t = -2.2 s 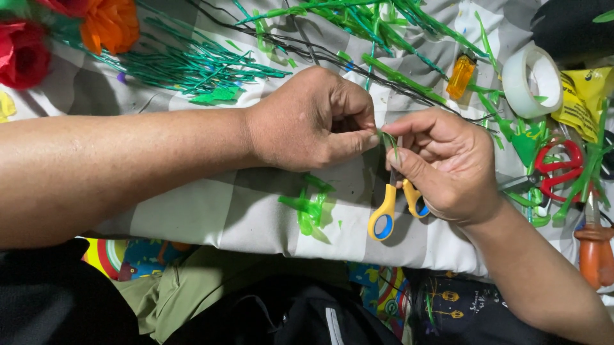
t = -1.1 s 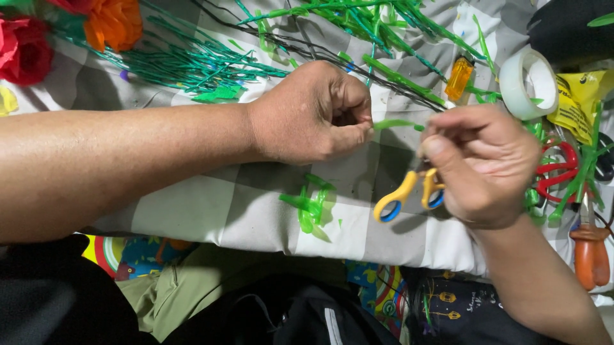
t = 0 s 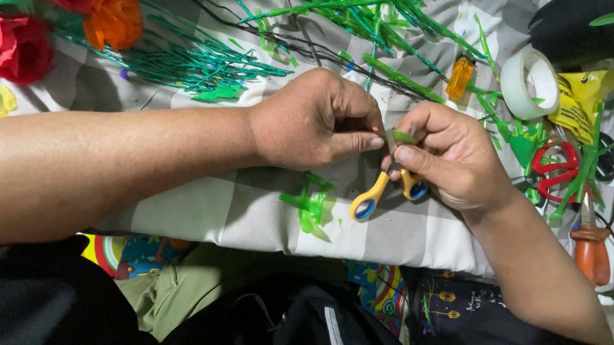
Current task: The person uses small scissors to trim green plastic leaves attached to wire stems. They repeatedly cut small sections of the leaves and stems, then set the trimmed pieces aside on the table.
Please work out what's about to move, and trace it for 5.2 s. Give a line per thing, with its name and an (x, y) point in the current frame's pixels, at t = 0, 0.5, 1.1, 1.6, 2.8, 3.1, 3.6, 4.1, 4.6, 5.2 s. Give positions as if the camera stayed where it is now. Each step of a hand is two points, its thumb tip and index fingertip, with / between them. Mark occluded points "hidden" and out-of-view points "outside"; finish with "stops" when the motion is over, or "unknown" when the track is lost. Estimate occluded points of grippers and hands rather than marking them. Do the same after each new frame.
small yellow-handled scissors: (394, 171) (394, 180) (385, 179) (391, 174) (504, 175) (482, 174) (476, 175) (489, 170) (466, 186) (428, 174)
curved green plastic leaf: (399, 137) (394, 143) (381, 157) (388, 145) (312, 214) (321, 186) stops
short green plastic strip: hidden hidden hidden hidden (425, 133) (425, 133) (425, 133) (425, 133) (420, 136) (389, 129)
left hand: (382, 142)/(376, 143) (383, 143)/(376, 142) (377, 147)/(362, 152) (376, 147)/(356, 154) (317, 203)/(308, 194) (339, 182)/(315, 184) (353, 142)/(365, 144) (355, 140)/(364, 142) (355, 140)/(365, 142) (376, 138)/(384, 126)
right hand: (397, 151)/(399, 145) (394, 160)/(390, 132) (387, 159)/(386, 144) (399, 152)/(399, 140) (470, 141)/(469, 132) (449, 140)/(449, 133) (447, 145)/(449, 124) (465, 135)/(463, 130) (432, 143)/(429, 134) (390, 138)/(394, 141)

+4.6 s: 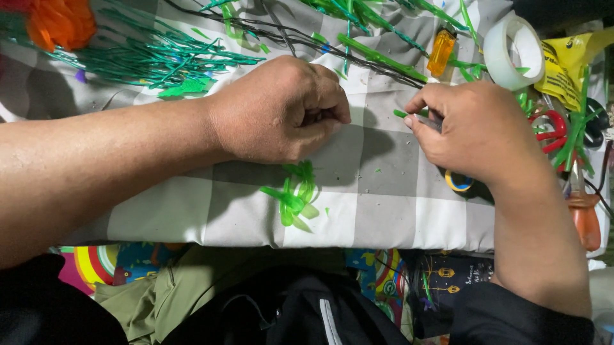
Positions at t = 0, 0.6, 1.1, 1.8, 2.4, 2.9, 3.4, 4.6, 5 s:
small yellow-handled scissors: (453, 163) (411, 154) (381, 156) (363, 134) (381, 125) (386, 126) (386, 123) (387, 85) (390, 82)
short green plastic strip: (403, 115) (368, 109) (356, 99) (338, 52) (336, 50) (335, 52) (331, 48) (351, 72) (353, 74)
left hand: (334, 125)/(344, 126) (355, 120)/(362, 108) (358, 106)/(352, 108) (336, 68)/(334, 52) (337, 69)/(327, 67) (337, 71)/(325, 69) (334, 63)/(321, 62) (351, 88)/(343, 87) (355, 97)/(349, 90)
right hand: (416, 121)/(413, 112) (370, 119)/(375, 122) (356, 131)/(367, 92) (366, 160)/(385, 146) (402, 150)/(398, 120) (415, 152)/(403, 122) (413, 150)/(402, 118) (358, 122)/(370, 68) (359, 118)/(372, 66)

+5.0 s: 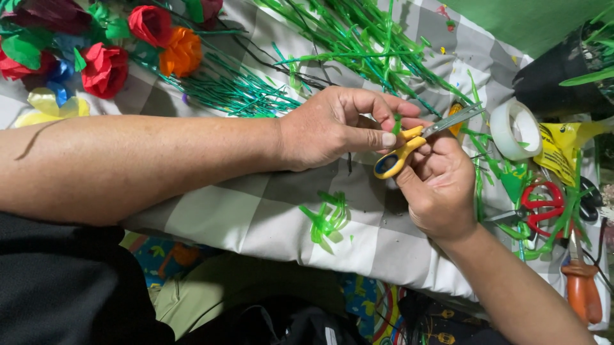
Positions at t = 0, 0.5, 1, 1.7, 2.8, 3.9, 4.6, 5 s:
small yellow-handled scissors: (419, 137) (425, 125) (392, 153) (386, 156) (388, 154) (431, 167) (408, 174) (422, 163)
short green plastic strip: (396, 126) (393, 125) (391, 121) (386, 126) (390, 126) (394, 130) (397, 142) (398, 142)
left hand: (394, 143)/(390, 137) (390, 137)/(386, 132) (386, 135)/(385, 129) (383, 137)/(380, 127) (385, 129)/(386, 133) (388, 131)/(381, 138) (391, 143)/(384, 151) (392, 142)/(382, 150)
right hand: (391, 162)/(404, 122) (406, 153)/(415, 122) (382, 179)/(393, 151) (383, 175)/(394, 162) (386, 180)/(401, 162) (428, 171)/(422, 149) (407, 177)/(400, 154) (418, 172)/(405, 134)

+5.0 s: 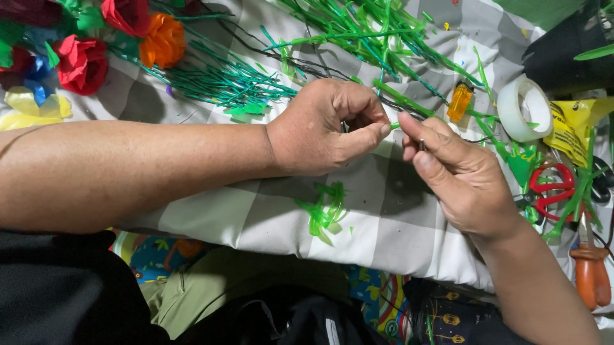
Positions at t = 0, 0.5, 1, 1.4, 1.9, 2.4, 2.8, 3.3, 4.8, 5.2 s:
small yellow-handled scissors: (421, 149) (408, 176) (400, 153) (514, 127) (432, 133) (430, 140) (413, 134) (392, 145) (390, 151) (390, 151)
short green plastic strip: (393, 127) (399, 141) (394, 143) (395, 129) (386, 101) (385, 100) (383, 97) (388, 98) (383, 111) (382, 110)
left hand: (387, 127)/(376, 136) (390, 140)/(383, 141) (385, 141)/(376, 147) (389, 130)/(377, 143) (384, 109)/(378, 114) (381, 107)/(375, 115) (381, 105)/(373, 113) (383, 110)/(379, 115) (374, 119)/(369, 120) (378, 119)/(369, 122)
right hand: (416, 158)/(402, 117) (397, 173)/(397, 134) (394, 154)/(399, 138) (521, 94)/(553, 80) (417, 138)/(410, 121) (418, 140)/(408, 131) (405, 172)/(398, 137) (390, 173)/(402, 144) (396, 181)/(396, 154) (391, 183)/(397, 155)

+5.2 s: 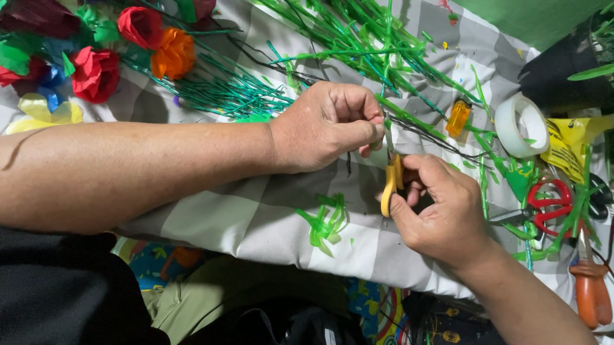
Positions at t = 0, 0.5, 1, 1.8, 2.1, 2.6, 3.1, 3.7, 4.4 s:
small yellow-handled scissors: (392, 162) (392, 164) (393, 165) (407, 172) (407, 172) (408, 172) (396, 164) stops
short green plastic strip: (387, 124) (385, 126) (385, 126) (391, 136) (391, 137) (390, 135) (391, 122) (388, 127) (388, 126)
right hand: (394, 193)/(400, 167) (390, 194)/(397, 171) (385, 208)/(390, 179) (422, 207)/(405, 173) (423, 204)/(406, 175) (421, 202)/(405, 177) (391, 194)/(399, 164) (398, 184)/(401, 156) (401, 186)/(399, 161)

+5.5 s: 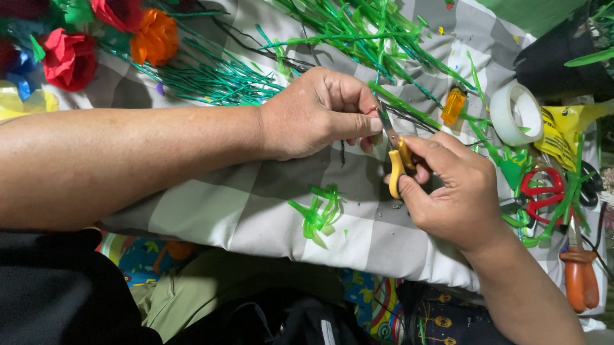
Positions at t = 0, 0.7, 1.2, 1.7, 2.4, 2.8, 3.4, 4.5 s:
short green plastic strip: (382, 117) (386, 118) (389, 133) (394, 151) (386, 159) (397, 152) (391, 154) (396, 153)
left hand: (382, 126)/(375, 132) (382, 125)/(376, 132) (385, 141)/(376, 145) (386, 154)/(390, 143) (390, 153)/(391, 138) (391, 164)/(394, 154) (388, 167)/(385, 156) (383, 166)/(380, 157)
right hand: (407, 171)/(396, 140) (405, 170)/(400, 138) (413, 143)/(420, 124) (405, 150)/(407, 150) (389, 163)/(395, 164) (391, 164)/(393, 168) (392, 153)/(398, 150) (408, 150)/(411, 152)

